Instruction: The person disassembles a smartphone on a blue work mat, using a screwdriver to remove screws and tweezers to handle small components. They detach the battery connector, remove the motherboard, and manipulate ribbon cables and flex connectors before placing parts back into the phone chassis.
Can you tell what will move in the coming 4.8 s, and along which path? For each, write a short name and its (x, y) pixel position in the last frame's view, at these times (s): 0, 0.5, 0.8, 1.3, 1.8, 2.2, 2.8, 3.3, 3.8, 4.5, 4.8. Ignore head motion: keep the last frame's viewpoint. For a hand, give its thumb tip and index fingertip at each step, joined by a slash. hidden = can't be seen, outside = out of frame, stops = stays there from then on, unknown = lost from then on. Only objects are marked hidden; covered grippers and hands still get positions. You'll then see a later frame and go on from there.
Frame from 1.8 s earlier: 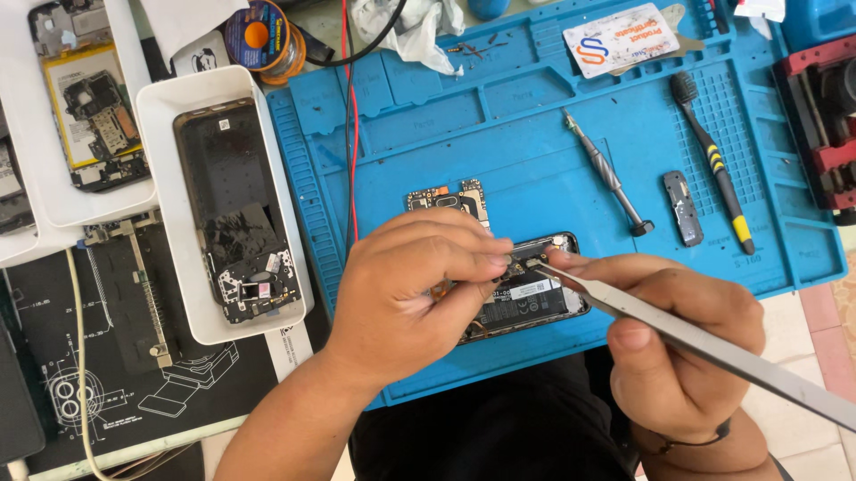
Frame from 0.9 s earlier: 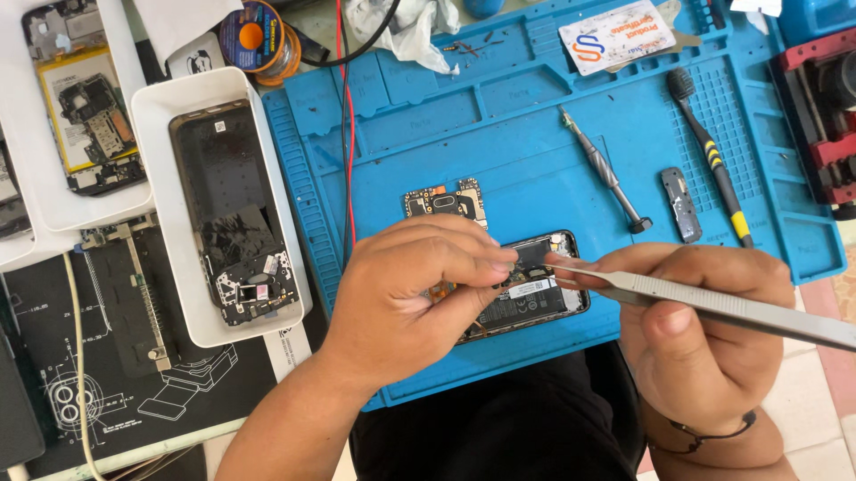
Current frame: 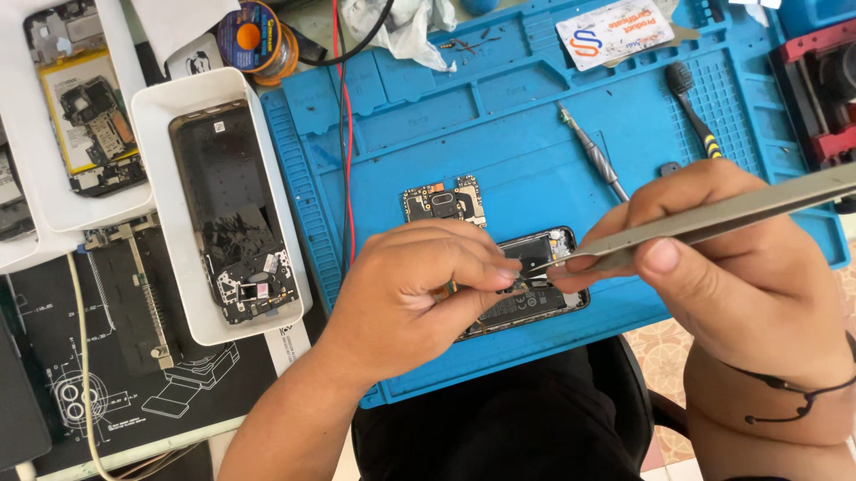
long metal tweezers: (702, 222) (705, 260) (703, 278) (668, 141) (688, 148) (701, 276) (703, 299) (695, 250) (702, 276) (681, 371) (695, 321)
phone motherboard: (479, 283) (477, 281) (476, 282) (477, 286) (475, 286) (468, 281) (465, 277) stops
left hand: (500, 291)/(498, 278) (499, 287)/(494, 274) (498, 285)/(494, 275) (497, 291)/(487, 279) (497, 292)/(486, 281) (487, 287)/(476, 275) (482, 279)/(469, 271) (484, 283)/(467, 275) (486, 281)/(469, 276) (476, 267)/(471, 269) (477, 264)/(471, 257)
right hand: (658, 248)/(636, 227) (650, 273)/(635, 253) (627, 292)/(622, 261) (597, 235)/(576, 232) (631, 214)/(602, 221) (656, 289)/(645, 254) (621, 301)/(593, 295) (652, 269)/(635, 253) (670, 285)/(653, 255) (583, 305)/(590, 292) (598, 287)/(579, 274)

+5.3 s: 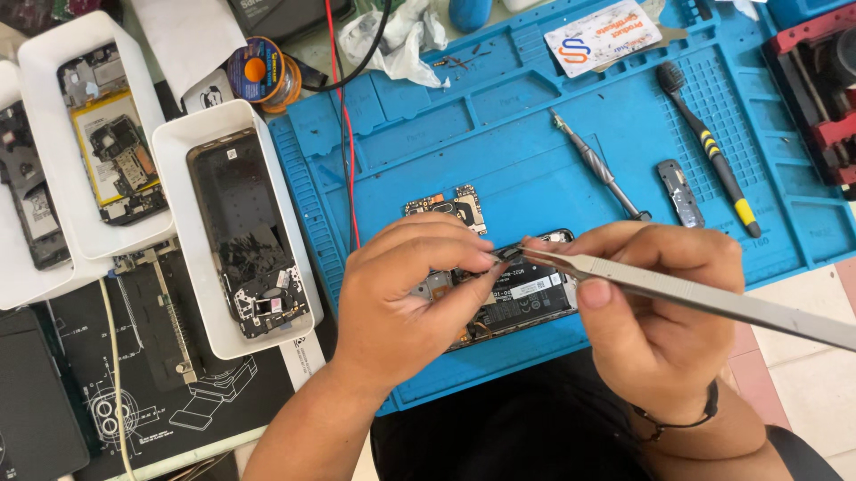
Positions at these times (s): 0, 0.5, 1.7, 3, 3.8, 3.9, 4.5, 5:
long metal tweezers: (695, 297) (689, 341) (604, 197) (677, 294) (684, 290) (689, 303) (658, 387) (655, 378)
phone motherboard: (465, 278) (473, 278) (478, 274) (456, 278) (475, 285) (475, 288) (493, 290) (498, 292)
left hand: (496, 273)/(479, 257) (492, 272)/(482, 266) (486, 275)/(484, 270) (485, 271)/(454, 274) (500, 290)/(493, 259) (499, 293)/(495, 273) (494, 301)/(497, 284) (502, 304)/(502, 285)
right hand: (594, 270)/(631, 250) (565, 290)/(598, 268) (530, 283)/(522, 267) (609, 291)/(599, 261) (621, 320)/(583, 294) (635, 330)/(605, 294) (564, 361)/(588, 329) (555, 358)/(562, 323)

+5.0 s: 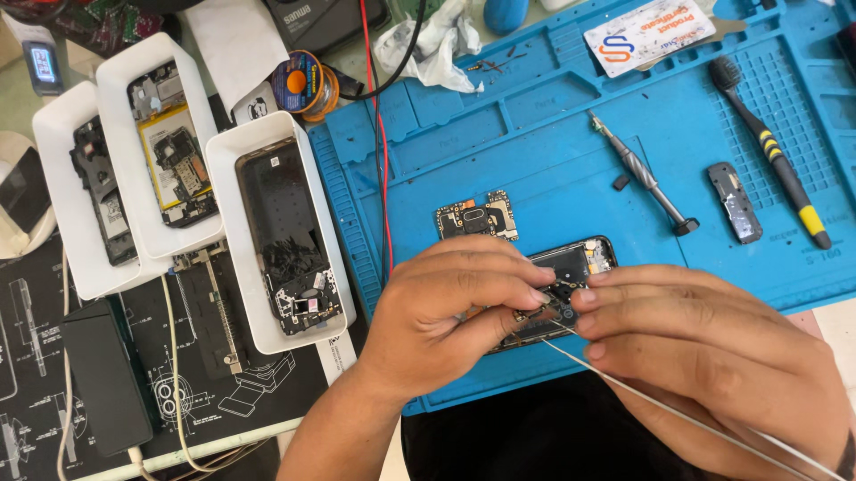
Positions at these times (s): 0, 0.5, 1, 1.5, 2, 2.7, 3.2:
long metal tweezers: (695, 408) (701, 404) (704, 386) (710, 391) (712, 396) (700, 364) (706, 385)
phone motherboard: (527, 305) (526, 311) (521, 316) (525, 319) (528, 322) (529, 336) (532, 338)
left hand: (532, 316)/(532, 298) (537, 321)/(538, 301) (534, 327)/(532, 306) (535, 333)/(532, 310) (540, 340)/(541, 312) (535, 345)/(544, 325) (535, 347)/(544, 330)
right hand: (586, 377)/(593, 342) (589, 370)/(592, 332) (582, 364)/(593, 338) (590, 375)/(603, 346) (589, 373)/(602, 343) (592, 371)/(606, 353) (600, 384)/(611, 355)

